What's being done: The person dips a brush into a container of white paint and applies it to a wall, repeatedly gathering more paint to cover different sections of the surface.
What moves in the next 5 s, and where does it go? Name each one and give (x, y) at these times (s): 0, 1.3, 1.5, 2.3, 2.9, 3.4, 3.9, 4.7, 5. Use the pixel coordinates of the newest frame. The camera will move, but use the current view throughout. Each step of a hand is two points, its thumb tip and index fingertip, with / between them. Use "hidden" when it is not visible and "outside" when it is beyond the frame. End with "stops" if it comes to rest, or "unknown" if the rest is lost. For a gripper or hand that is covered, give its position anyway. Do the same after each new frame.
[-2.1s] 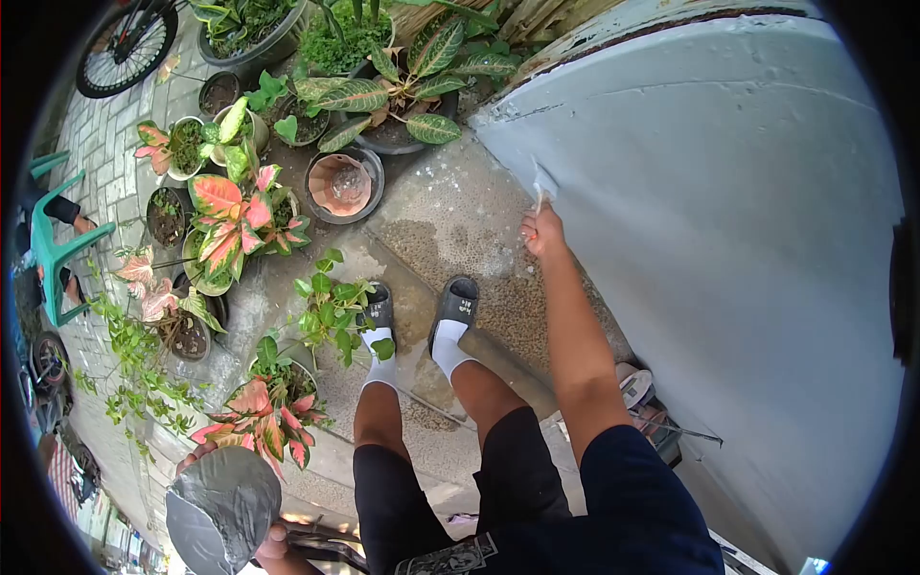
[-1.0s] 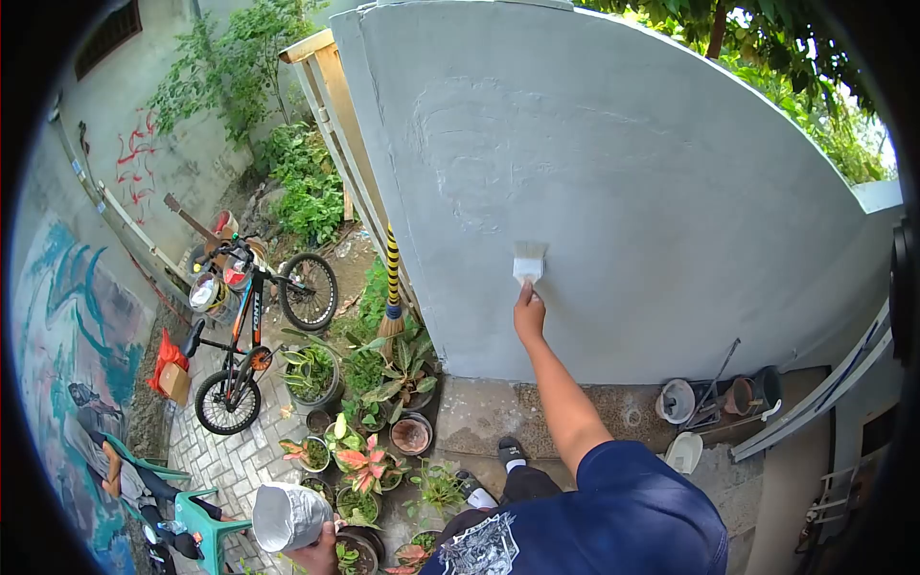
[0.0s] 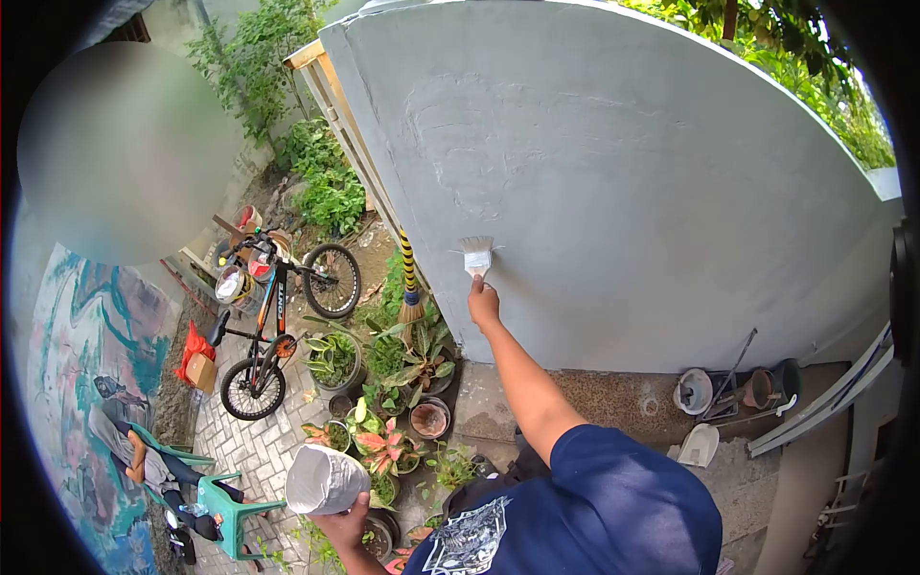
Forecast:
paintbrush with orange-tipped handle: (477, 266) (594, 405) (618, 466) (763, 401) (761, 454) (777, 451) (799, 385) (790, 424) (802, 452)
small white paint container: (326, 482) (356, 461) (376, 443) (680, 436) (711, 420) (706, 357) (721, 370) (760, 405) (772, 418)
left hand: (363, 494)/(312, 476) (397, 488)/(335, 442) (409, 475)/(352, 418) (673, 476)/(687, 397) (703, 461)/(723, 389) (690, 395)/(714, 319) (693, 402)/(737, 332) (733, 440)/(781, 376) (744, 456)/(788, 388)
right hand: (474, 275)/(472, 287) (582, 409)/(582, 412) (613, 472)/(610, 475) (767, 439)/(765, 433) (760, 482)/(758, 480) (798, 480)/(797, 469) (836, 418)/(846, 415) (774, 464)/(791, 444) (784, 492)/(799, 486)

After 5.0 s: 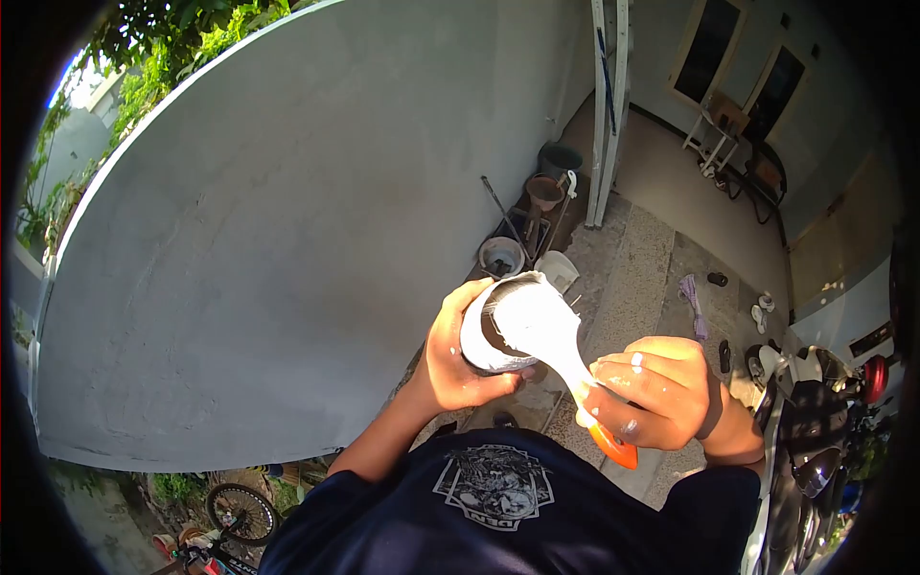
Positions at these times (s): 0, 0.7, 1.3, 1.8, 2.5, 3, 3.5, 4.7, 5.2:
paintbrush with orange-tipped handle: (561, 349) (627, 339) (632, 345) (591, 338) (350, 401) (265, 422) (267, 400) (288, 414) (309, 410)
small white paint container: (506, 323) (558, 318) (551, 319) (462, 325) (307, 529) (262, 545) (247, 535) (248, 536) (251, 546)
left hand: (522, 378)/(490, 282) (566, 362)/(543, 277) (564, 362)/(540, 277) (486, 360)/(441, 300) (338, 526)/(288, 528) (288, 544)/(249, 544) (271, 535)/(236, 534) (272, 536)/(235, 535) (277, 545)/(242, 547)
right hand: (589, 395)/(594, 393) (646, 376)/(656, 370) (653, 392)/(672, 394) (622, 399)/(628, 379) (390, 398)/(375, 391) (297, 423)/(291, 418) (281, 411)/(284, 412) (296, 419)/(302, 428) (314, 413)/(321, 424)

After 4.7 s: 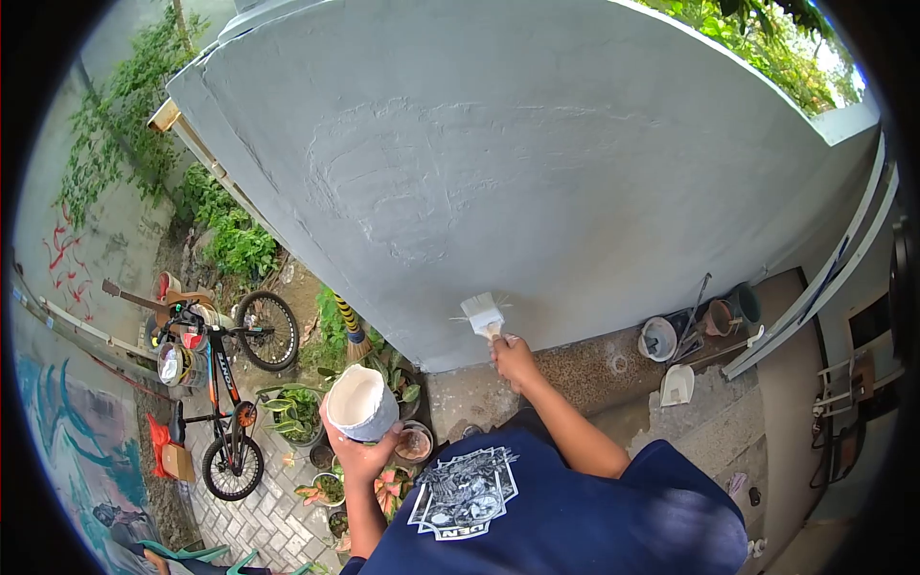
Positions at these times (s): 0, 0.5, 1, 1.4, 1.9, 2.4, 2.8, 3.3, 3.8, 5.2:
paintbrush with orange-tipped handle: (489, 325) (489, 332) (509, 286) (533, 268) (520, 341) (539, 258) (530, 302) (518, 300) (531, 243) (492, 345)
small white paint container: (361, 404) (352, 415) (360, 413) (368, 415) (365, 412) (360, 404) (352, 408) (359, 404) (360, 413) (365, 429)
left hand: (396, 426)/(341, 390) (391, 438)/(334, 406) (398, 436)/(340, 403) (407, 437)/(350, 402) (404, 436)/(345, 401) (395, 427)/(334, 393) (391, 431)/(333, 397) (395, 429)/(336, 394) (396, 435)/(340, 400) (405, 453)/(353, 416)
right hand: (494, 336)/(489, 345) (491, 339)/(487, 351) (512, 300)/(511, 313) (539, 279)/(536, 304) (520, 341)/(521, 358) (545, 276)/(538, 298) (532, 312)/(529, 331) (523, 309)/(521, 328) (535, 270)/(525, 294) (485, 342)/(489, 361)

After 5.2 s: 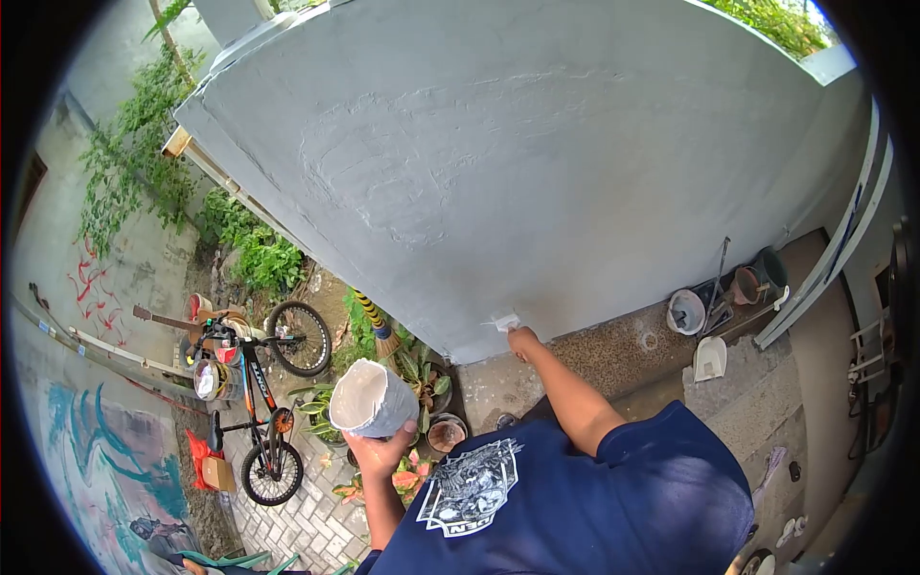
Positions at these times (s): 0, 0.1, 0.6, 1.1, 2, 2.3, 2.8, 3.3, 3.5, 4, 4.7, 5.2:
paintbrush with orange-tipped handle: (509, 325) (499, 293) (490, 268) (501, 280) (619, 402) (663, 401) (795, 468) (818, 506) hidden hidden hidden hidden
small white paint container: (372, 400) (371, 404) (367, 396) (368, 414) (457, 430) (581, 476) (744, 532) (770, 539) (774, 541) (772, 547) (781, 552) (785, 548)
left hand: (411, 421)/(362, 389) (409, 424)/(362, 391) (407, 414)/(356, 385) (404, 433)/(349, 406) (489, 461)/(439, 412) (602, 505)/(571, 456) (735, 556)/(748, 513) (757, 562)/(778, 521) (760, 563)/(783, 523) (757, 565)/(784, 528) (766, 568)/(798, 534) (769, 568)/(799, 530)
right hand: (501, 322)/(508, 340) (502, 299)/(503, 319) (495, 278)/(493, 287) (505, 297)/(504, 315) (611, 409)/(613, 413) (663, 417)/(663, 415) (802, 489)/(801, 479) unknown

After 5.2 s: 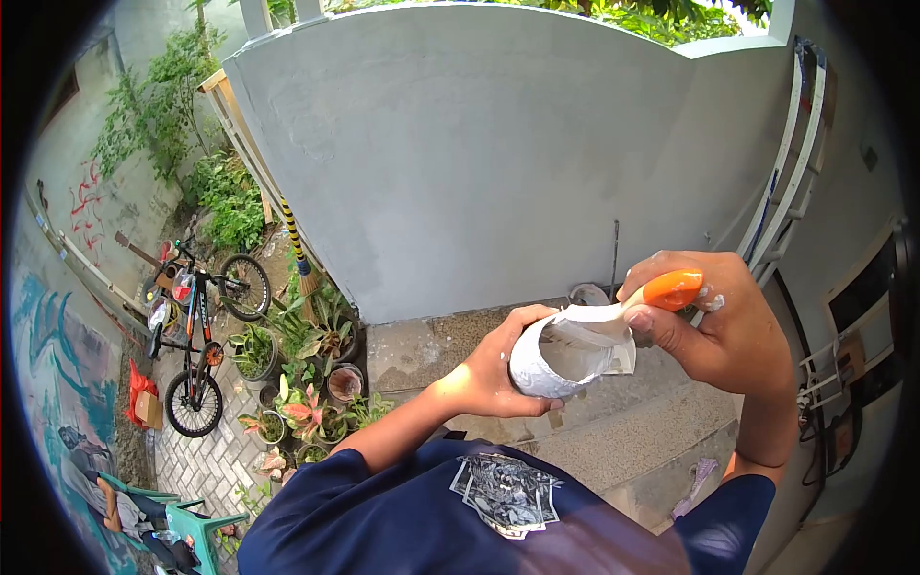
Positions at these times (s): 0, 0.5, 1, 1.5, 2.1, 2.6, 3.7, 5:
paintbrush with orange-tipped handle: (615, 315) (602, 319) (604, 300) (615, 296) (606, 308) (612, 310) (655, 295) (628, 276)
small white paint container: (558, 356) (558, 353) (549, 344) (546, 340) (549, 324) (546, 318) (561, 322) (529, 314)
left hand: (552, 405)/(560, 315) (558, 402)/(562, 311) (547, 397)/(550, 307) (545, 394)/(542, 299) (550, 387)/(551, 284) (556, 373)/(549, 273) (564, 372)/(567, 280) (530, 368)/(520, 274)
right hand: (634, 324)/(641, 306) (616, 327)/(624, 310) (619, 296)/(628, 287) (632, 315)/(639, 286) (605, 333)/(627, 305) (618, 351)/(646, 332) (700, 303)/(712, 274) (658, 249)/(642, 251)

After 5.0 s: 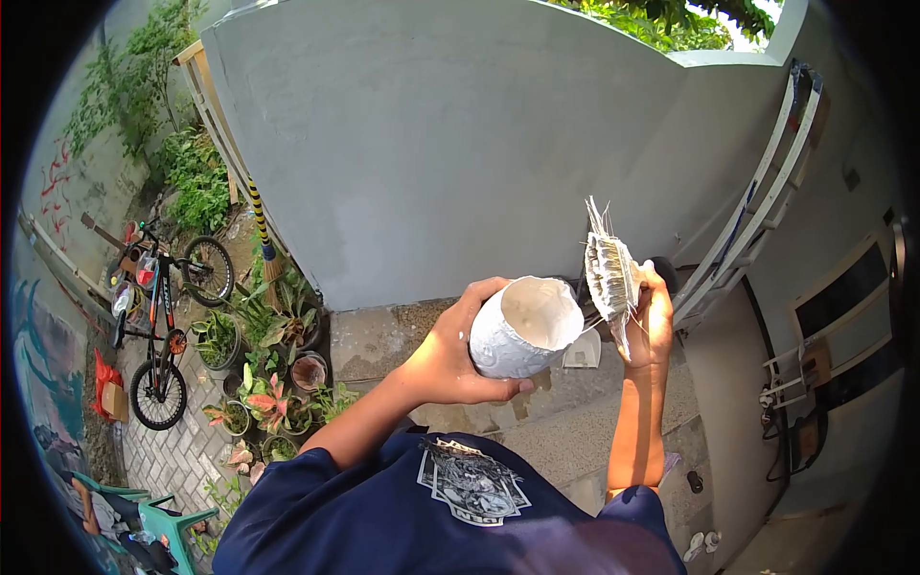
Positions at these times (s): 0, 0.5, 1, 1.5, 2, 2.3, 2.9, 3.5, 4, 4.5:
paintbrush with orange-tipped handle: (618, 287) (510, 247) (355, 249) (357, 245) (335, 151) (343, 194) (342, 198) (346, 203) (365, 274) (341, 159)
small white paint container: (525, 328) (400, 302) (258, 239) (222, 239) (224, 216) (224, 223) (216, 239) (224, 255) (239, 320) (250, 299)
left hand: (523, 383)/(517, 286) (414, 345)/(389, 272) (273, 259)/(252, 229) (235, 249)/(221, 232) (233, 229)/(220, 211) (234, 234)/(218, 219) (229, 244)/(213, 238) (240, 259)/(217, 249) (261, 309)/(239, 313) (265, 293)/(241, 299)
right hand: (650, 262)/(635, 263) (546, 275)/(537, 272) (360, 264)/(358, 261) (355, 255)/(355, 258) (332, 167)/(336, 166) (340, 205)/(341, 208) (345, 204)/(343, 213) (341, 210)/(340, 216) (370, 275)/(370, 282) (341, 168)/(343, 178)

